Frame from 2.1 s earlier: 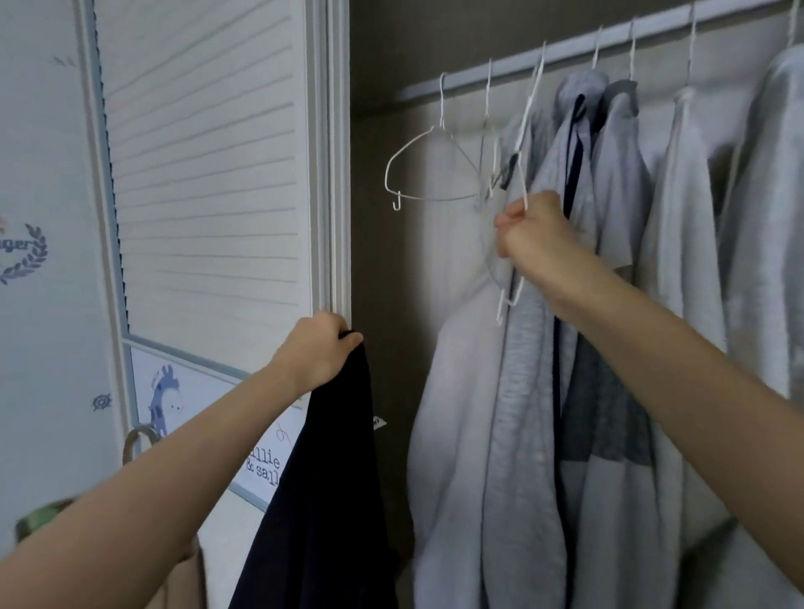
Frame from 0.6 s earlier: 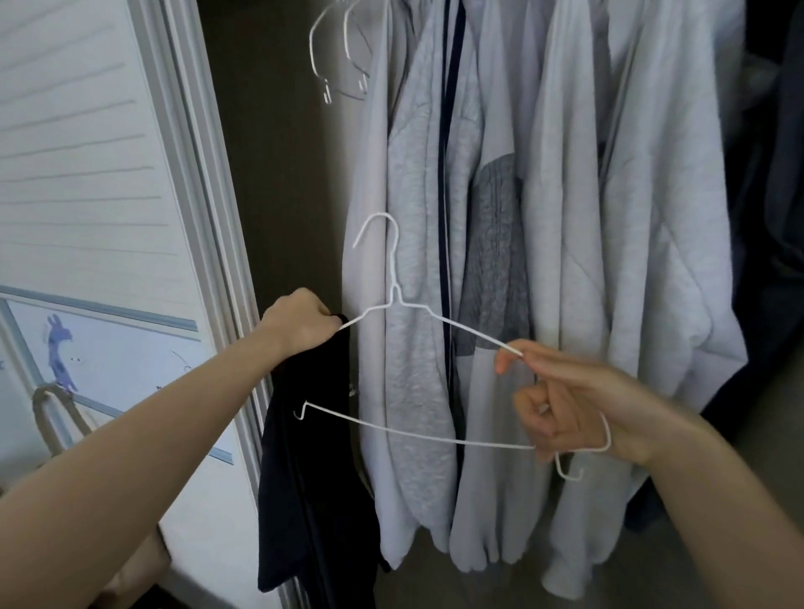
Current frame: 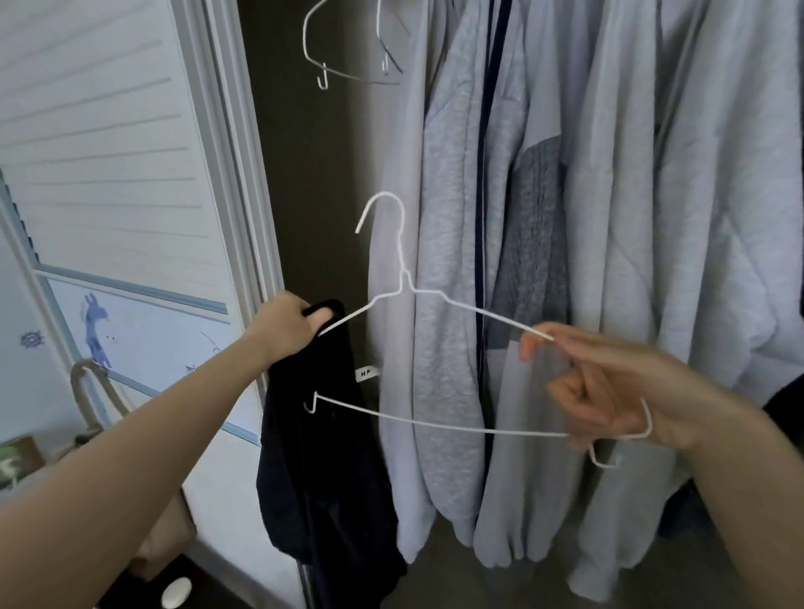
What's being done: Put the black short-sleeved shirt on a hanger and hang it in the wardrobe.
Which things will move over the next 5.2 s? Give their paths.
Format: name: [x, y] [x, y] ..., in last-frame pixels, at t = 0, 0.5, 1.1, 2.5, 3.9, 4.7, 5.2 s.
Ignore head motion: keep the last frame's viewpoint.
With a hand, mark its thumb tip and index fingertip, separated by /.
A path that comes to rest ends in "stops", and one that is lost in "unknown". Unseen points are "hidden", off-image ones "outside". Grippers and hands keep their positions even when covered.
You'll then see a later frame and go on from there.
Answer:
black short-sleeved shirt: [324, 458] [304, 493] [351, 482] outside [212, 532] [442, 296] [414, 241]
white wire hanger: [433, 352] [397, 378] [434, 391] [105, 432] [190, 345] [394, 40] outside
left hand: [330, 307]/[307, 343] [319, 330]/[311, 358] [378, 315]/[353, 356] [79, 360]/[41, 404] [72, 374]/[71, 397] [241, 178]/[250, 139] [329, 105]/[355, 82]
right hand: [550, 336]/[526, 359] [500, 357]/[484, 385] [562, 392]/[545, 417] [330, 430]/[365, 443] [364, 348]/[392, 369] outside outside

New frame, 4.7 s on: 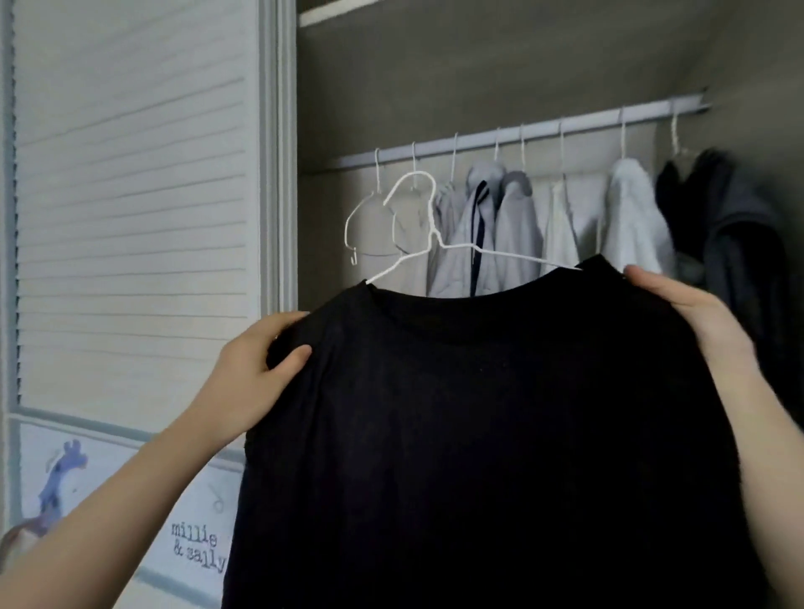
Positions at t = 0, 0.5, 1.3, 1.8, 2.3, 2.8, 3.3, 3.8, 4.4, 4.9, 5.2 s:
black short-sleeved shirt: [484, 452] [453, 405] [390, 328] [403, 335] [381, 363] [387, 323] hidden hidden hidden hidden hidden
white wire hanger: [440, 276] [420, 204] [422, 168] [417, 196] [418, 202] [418, 202] hidden hidden hidden hidden hidden
left hand: [305, 346]/[316, 318] [393, 309]/[399, 286] [375, 308]/[390, 296] [392, 323]/[404, 309] [363, 386]/[369, 383] [291, 493]/[300, 463] unknown
right hand: [626, 267]/[605, 278] [461, 170]/[446, 186] [404, 171]/[411, 175] [412, 217]/[425, 200] [396, 280]/[401, 267] [337, 426]/[342, 375] unknown

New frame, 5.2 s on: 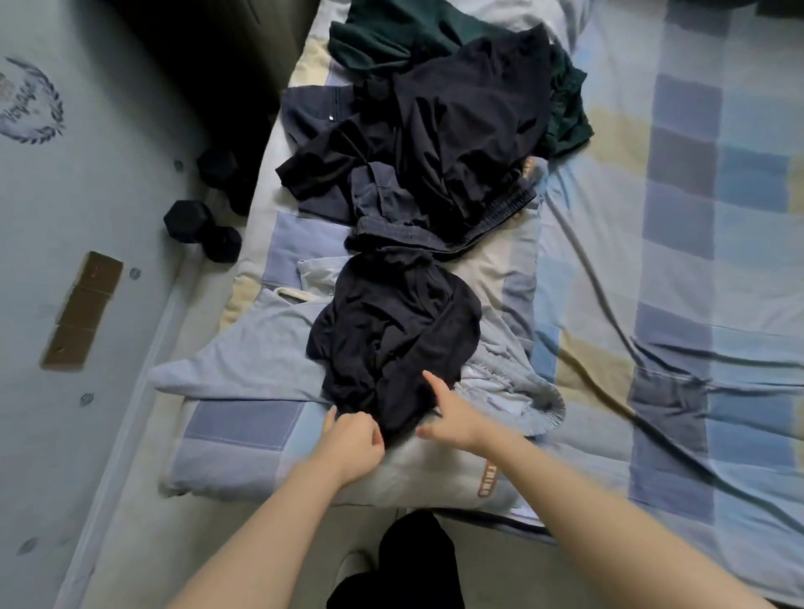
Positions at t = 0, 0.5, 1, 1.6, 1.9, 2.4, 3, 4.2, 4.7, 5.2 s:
black short-sleeved shirt: [394, 339] [410, 338] [554, 435] outside hidden hidden hidden hidden hidden hidden
left hand: [376, 445]/[383, 447] [440, 430]/[427, 370] outside/[534, 544] unknown
right hand: [418, 429]/[423, 372] [486, 337]/[482, 331] outside/[748, 464] unknown

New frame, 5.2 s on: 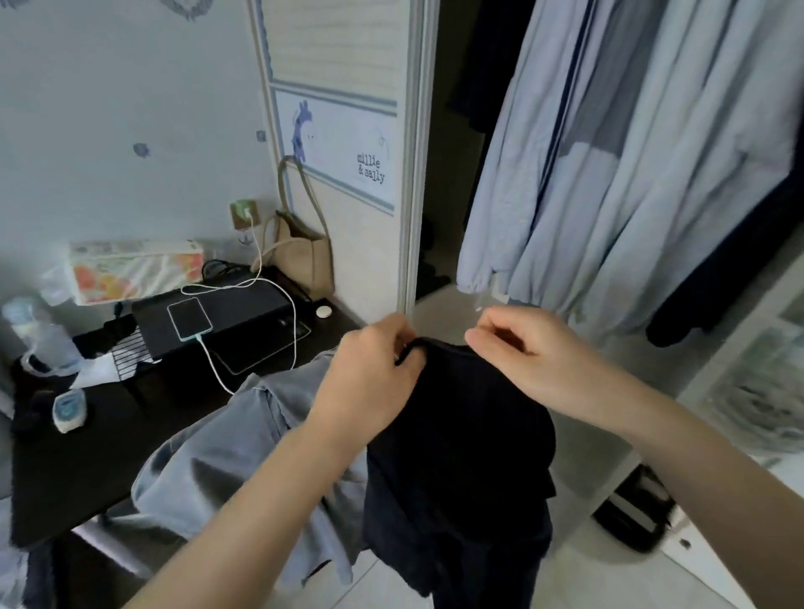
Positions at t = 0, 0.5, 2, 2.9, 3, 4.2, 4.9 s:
black short-sleeved shirt: [459, 471] [503, 321] [440, 131] [417, 57] [421, 53] [416, 128] [401, 238]
white wire hanger: hidden hidden outside outside outside outside [530, 102]
left hand: [413, 342]/[415, 346] [403, 215]/[413, 212] [421, 13]/[427, 19] outside outside [436, 19]/[437, 27] [410, 130]/[418, 135]
right hand: [464, 335]/[496, 360] [558, 281]/[571, 280] [494, 101]/[494, 93] outside outside outside [589, 124]/[577, 141]

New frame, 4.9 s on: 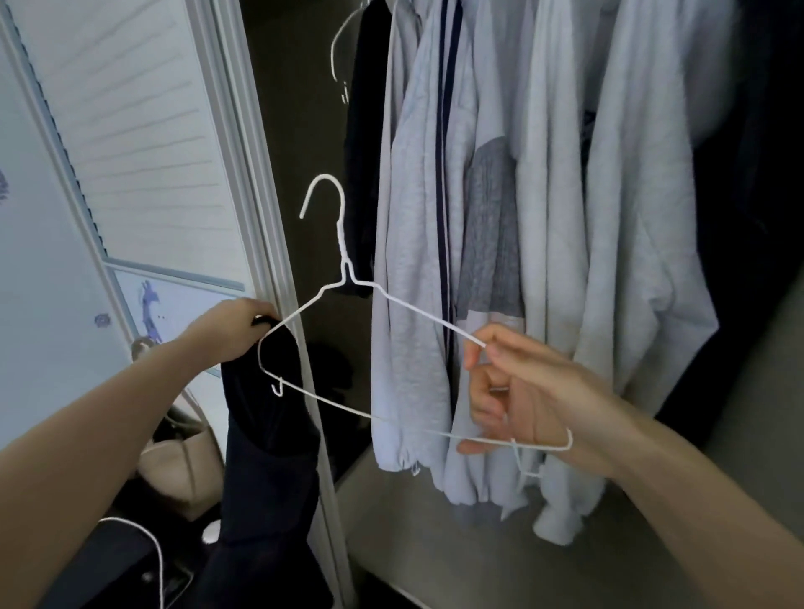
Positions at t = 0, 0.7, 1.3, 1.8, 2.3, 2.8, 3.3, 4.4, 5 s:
black short-sleeved shirt: [270, 477] [297, 484] [299, 476] [205, 461] [262, 454] [272, 406] [326, 389] [323, 230] [318, 220]
white wire hanger: [377, 352] [380, 398] [349, 381] [203, 340] [211, 319] [233, 249] [257, 239] outside [272, 21]
left hand: [259, 326]/[273, 327] [309, 316]/[338, 321] [298, 280]/[279, 316] [160, 273]/[142, 307] [199, 311]/[184, 331] [154, 271]/[144, 301] [205, 261]/[211, 267] [299, 132]/[340, 120] [314, 185]/[305, 135]
right hand: [475, 352]/[466, 373] [452, 421]/[447, 445] [439, 377]/[381, 404] [359, 453]/[359, 444] [312, 308]/[307, 326] [381, 297]/[375, 253] [389, 248]/[416, 271] [297, 45]/[298, 37] [296, 47]/[291, 41]

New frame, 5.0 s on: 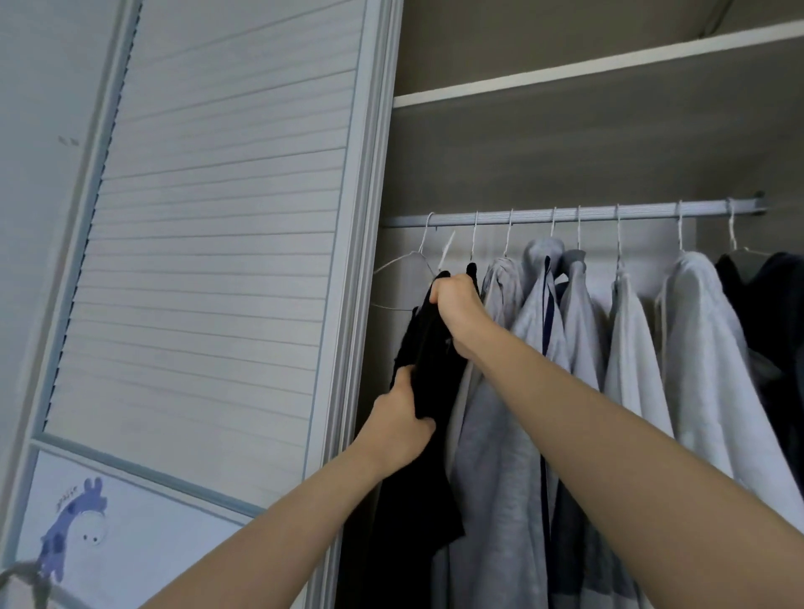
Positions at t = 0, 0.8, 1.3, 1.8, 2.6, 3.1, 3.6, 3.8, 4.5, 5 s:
black short-sleeved shirt: [421, 452] [444, 376] [434, 406] [417, 446] hidden hidden hidden hidden hidden hidden
white wire hanger: [440, 283] [457, 262] [447, 278] [443, 275] hidden hidden hidden hidden hidden hidden
left hand: [430, 416]/[418, 362] [420, 379]/[421, 361] [412, 408]/[418, 390] [397, 476]/[399, 446] unknown
right hand: [430, 294]/[428, 290] [435, 284]/[446, 266] [437, 309]/[442, 278] [427, 389]/[430, 346] unknown

